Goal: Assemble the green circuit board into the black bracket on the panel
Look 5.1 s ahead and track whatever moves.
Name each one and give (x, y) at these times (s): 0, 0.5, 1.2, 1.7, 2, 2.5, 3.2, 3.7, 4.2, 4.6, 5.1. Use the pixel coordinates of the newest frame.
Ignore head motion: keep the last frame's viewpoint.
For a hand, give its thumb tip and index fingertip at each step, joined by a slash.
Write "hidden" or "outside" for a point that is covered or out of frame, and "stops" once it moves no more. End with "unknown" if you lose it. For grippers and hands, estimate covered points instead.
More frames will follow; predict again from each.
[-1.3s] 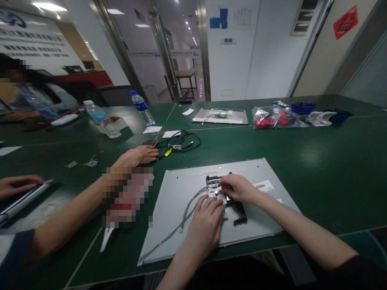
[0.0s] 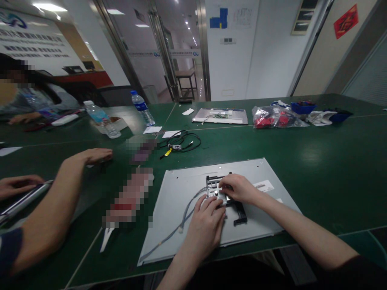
right hand: (223, 190)/(220, 189) (222, 189)/(219, 187) (222, 189)/(219, 186) (229, 177)/(227, 175) (241, 190)/(238, 188) (240, 194)/(240, 194) (237, 191)/(234, 189) (238, 191)/(236, 189) (240, 198)/(235, 190) (238, 192)/(239, 190) (238, 195)/(239, 192)

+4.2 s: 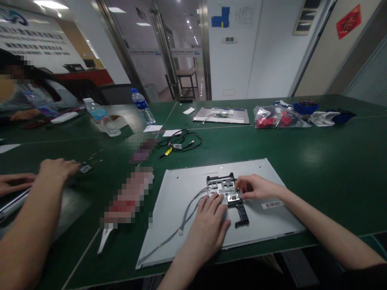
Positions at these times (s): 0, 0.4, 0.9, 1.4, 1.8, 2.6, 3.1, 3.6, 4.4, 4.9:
right hand: (242, 199)/(237, 191) (240, 193)/(241, 191) (241, 196)/(242, 193) (240, 196)/(239, 186) (242, 194)/(239, 185) (242, 190)/(241, 192) (241, 189)/(241, 190) (241, 191)/(241, 189) (232, 204)/(222, 193) (231, 205)/(223, 198)

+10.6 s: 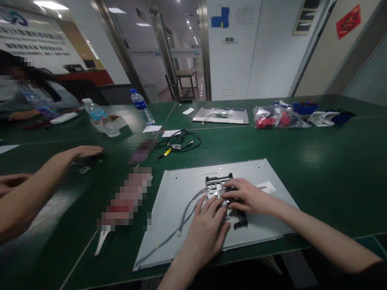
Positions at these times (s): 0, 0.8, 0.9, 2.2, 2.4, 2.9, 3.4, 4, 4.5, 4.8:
left hand: (228, 223)/(231, 211) (228, 222)/(231, 209) (228, 222)/(232, 210) (231, 221)/(231, 208) (230, 221)/(231, 208) (229, 220)/(231, 210) (229, 220)/(231, 213) (229, 221)/(231, 213) (228, 221)/(229, 222) (228, 222)/(229, 220)

